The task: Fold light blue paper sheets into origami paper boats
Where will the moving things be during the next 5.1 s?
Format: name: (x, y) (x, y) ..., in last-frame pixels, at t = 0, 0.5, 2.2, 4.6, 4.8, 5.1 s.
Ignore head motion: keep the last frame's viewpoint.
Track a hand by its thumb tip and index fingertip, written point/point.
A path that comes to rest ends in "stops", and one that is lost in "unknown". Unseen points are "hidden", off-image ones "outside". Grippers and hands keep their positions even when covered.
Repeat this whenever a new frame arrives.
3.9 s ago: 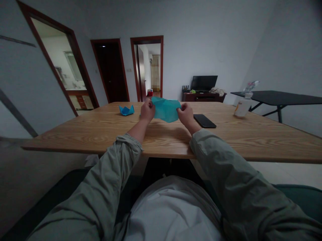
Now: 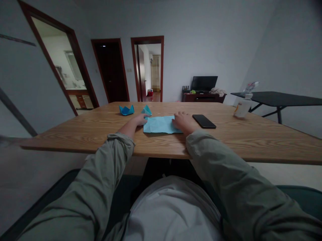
creased light blue paper sheet: (162, 125) (173, 123) (166, 125) stops

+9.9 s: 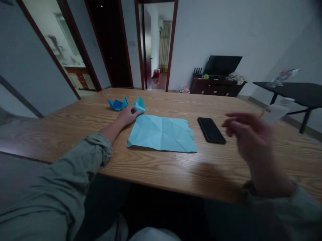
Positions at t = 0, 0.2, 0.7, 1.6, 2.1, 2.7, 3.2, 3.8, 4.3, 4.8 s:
light blue origami paper boat: (138, 106) (147, 104) (169, 117) (166, 122) (166, 123) (171, 119) (168, 120) (167, 119) (169, 121) (168, 114)
left hand: (140, 112)/(136, 113) (143, 107)/(140, 110) (162, 113)/(159, 112) (166, 121)/(165, 118) (167, 118)/(166, 118) (173, 122)/(173, 112) (163, 121)/(166, 114) (169, 122)/(170, 118) (172, 129)/(170, 121) (164, 120)/(162, 120)
right hand: (220, 123)/(214, 120) (192, 120)/(190, 116) (181, 111)/(176, 117) (170, 122)/(170, 110) (168, 132)/(165, 115) (174, 123)/(171, 110) (176, 126)/(172, 113) (165, 128)/(164, 117) (168, 131)/(165, 117) (170, 126)/(179, 107)

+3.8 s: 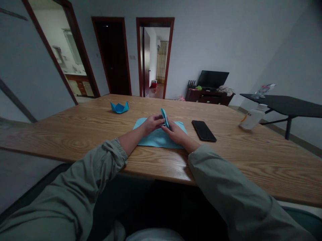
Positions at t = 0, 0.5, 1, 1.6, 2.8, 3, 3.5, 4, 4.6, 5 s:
left hand: (167, 120)/(168, 118) (169, 127)/(168, 121) (163, 119)/(161, 119) (162, 119)/(166, 114) (163, 113)/(167, 118) (162, 114)/(168, 117) (170, 127)/(170, 116) (165, 125)/(169, 118) (157, 117)/(162, 112) (154, 114)/(156, 106)
right hand: (163, 126)/(162, 117) (166, 129)/(163, 117) (168, 124)/(175, 109) (170, 123)/(174, 108) (170, 122)/(171, 122) (173, 120)/(171, 120) (171, 123)/(168, 123) (171, 124)/(169, 123) (178, 123)/(177, 114) (179, 123)/(176, 114)

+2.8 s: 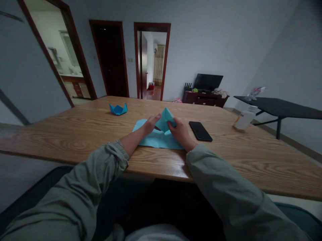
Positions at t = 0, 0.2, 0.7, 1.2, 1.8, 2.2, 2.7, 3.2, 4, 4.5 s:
left hand: (162, 114)/(165, 119) (161, 115)/(167, 118) (168, 128)/(169, 118) (163, 127)/(168, 119) (156, 119)/(161, 114) (153, 116)/(155, 108) (150, 124)/(157, 119) (156, 121)/(159, 116) (159, 121)/(159, 120) (156, 125)/(157, 117)
right hand: (169, 123)/(169, 123) (172, 121)/(170, 121) (170, 125)/(166, 124) (169, 125)/(167, 125) (176, 125)/(174, 116) (177, 124)/(174, 116) (177, 124)/(174, 119) (179, 122)/(175, 118) (177, 128)/(171, 121) (171, 129)/(170, 123)

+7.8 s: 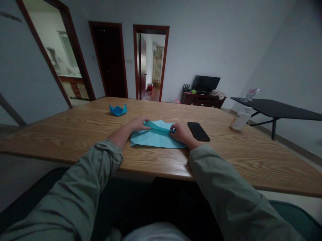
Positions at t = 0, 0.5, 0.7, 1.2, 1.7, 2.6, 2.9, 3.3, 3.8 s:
light blue origami paper boat: (159, 126) (160, 127) (161, 125) (162, 116) (168, 121) (167, 122) (168, 121) (165, 119) (163, 118)
left hand: (149, 129)/(150, 124) (145, 127)/(148, 125) (146, 125)/(147, 124) (148, 117)/(142, 120) (154, 124)/(148, 126) (152, 122)/(148, 125) (154, 119)/(149, 114) (153, 113)/(151, 116) (152, 115)/(149, 117)
right hand: (172, 133)/(170, 131) (173, 131)/(174, 131) (175, 129)/(175, 130) (173, 123)/(177, 120) (177, 124)/(175, 121) (175, 126)/(176, 122) (179, 122)/(183, 121) (174, 120)/(180, 122) (172, 122)/(174, 127)

